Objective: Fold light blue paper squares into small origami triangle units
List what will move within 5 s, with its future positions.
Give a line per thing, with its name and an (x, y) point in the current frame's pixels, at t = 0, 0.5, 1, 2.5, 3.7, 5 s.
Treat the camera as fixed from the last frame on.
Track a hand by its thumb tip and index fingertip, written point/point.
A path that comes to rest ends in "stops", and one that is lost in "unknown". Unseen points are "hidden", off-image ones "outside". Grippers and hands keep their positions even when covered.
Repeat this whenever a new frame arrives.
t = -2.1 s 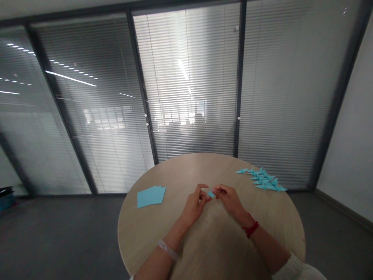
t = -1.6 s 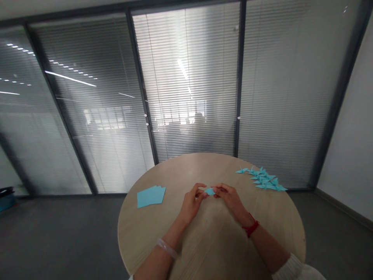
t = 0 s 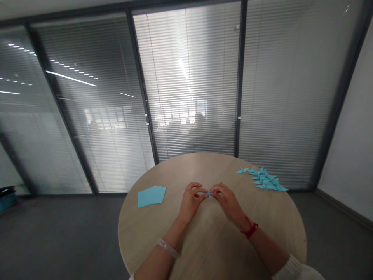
left hand: (208, 194)/(208, 193) (206, 192)/(205, 194) (200, 192)/(203, 193) (205, 196)/(204, 183) (209, 194)/(208, 193) (206, 189)/(205, 196)
right hand: (212, 191)/(211, 195) (211, 192)/(210, 195) (212, 191)/(212, 194) (209, 197)/(210, 194) (208, 198)/(210, 197) (207, 199)/(207, 208)

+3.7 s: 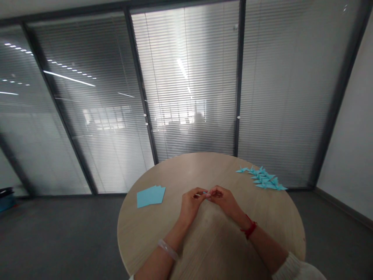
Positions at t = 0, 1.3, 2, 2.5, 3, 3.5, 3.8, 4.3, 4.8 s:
left hand: (208, 194)/(208, 193) (205, 189)/(205, 196) (206, 189)/(207, 190) (207, 190)/(208, 190) (207, 191)/(208, 190) (208, 191)/(208, 191) (205, 191)/(205, 189) (203, 190)/(203, 188) (201, 188)/(201, 186)
right hand: (207, 197)/(209, 196) (206, 199)/(207, 207) (210, 192)/(210, 197) (211, 192)/(209, 196) (211, 192)/(209, 196) (211, 192)/(209, 194) (210, 193)/(209, 195) (208, 195)/(206, 194) (209, 194)/(208, 198)

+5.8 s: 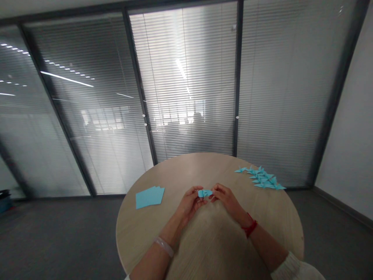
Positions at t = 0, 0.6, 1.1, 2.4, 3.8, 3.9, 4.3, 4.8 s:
left hand: (202, 192)/(202, 190) (205, 191)/(204, 191) (203, 191)/(203, 198) (206, 191)/(204, 198) stops
right hand: (211, 191)/(213, 196) (210, 197)/(210, 200) (211, 197)/(212, 202) (210, 193)/(212, 198) (206, 197)/(206, 201) (206, 196)/(207, 200) (209, 196)/(208, 198) (212, 195)/(210, 198)

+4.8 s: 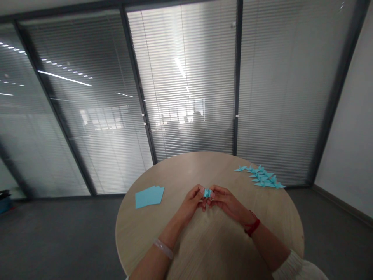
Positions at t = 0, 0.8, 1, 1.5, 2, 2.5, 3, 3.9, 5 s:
light blue folded paper crane: (207, 193) (209, 196) (209, 197) (211, 190) (210, 192) (211, 189) (211, 202) (208, 200) (207, 201)
left hand: (204, 189)/(205, 196) (204, 192)/(205, 199) (204, 193)/(204, 199) (203, 193)/(202, 197) (201, 194)/(198, 200) (200, 191)/(202, 200) (210, 199)/(211, 199) (208, 196)/(209, 200) (209, 197)/(205, 202)
right hand: (212, 195)/(209, 197) (215, 199)/(213, 201) (215, 199)/(214, 202) (218, 195)/(215, 198) (223, 195)/(222, 200) (221, 185)/(222, 194) (213, 193)/(214, 200) (212, 196)/(210, 195) (210, 195)/(208, 197)

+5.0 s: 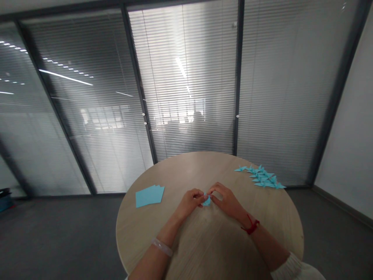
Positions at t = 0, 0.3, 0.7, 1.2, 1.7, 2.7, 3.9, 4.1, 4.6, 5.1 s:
left hand: (209, 196)/(206, 201) (210, 196)/(206, 203) (208, 194)/(204, 201) (208, 195)/(205, 201) (209, 194)/(205, 200) (204, 190)/(204, 194) (206, 193)/(208, 196) (207, 193)/(207, 196) (207, 194)/(207, 198) (204, 191)/(204, 197)

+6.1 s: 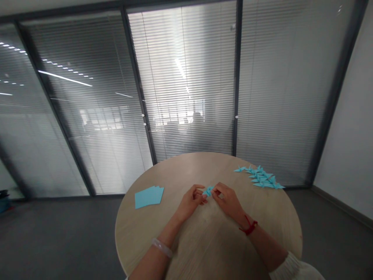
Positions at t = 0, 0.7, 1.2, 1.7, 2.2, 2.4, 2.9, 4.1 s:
light blue folded paper crane: (208, 191) (207, 193) (207, 192) (208, 191) (207, 188) (206, 187) (205, 182) (207, 186)
left hand: (207, 196)/(205, 189) (204, 196)/(203, 195) (205, 193)/(204, 198) (204, 193)/(205, 197) (199, 190)/(198, 195) (198, 189)/(197, 195) (198, 186)/(200, 190) (202, 188)/(204, 192)
right hand: (212, 192)/(213, 196) (212, 188)/(213, 192) (210, 190)/(212, 198) (214, 192)/(214, 197) (216, 192)/(217, 197) (216, 190)/(216, 196) (219, 182)/(214, 186) (212, 189)/(212, 191)

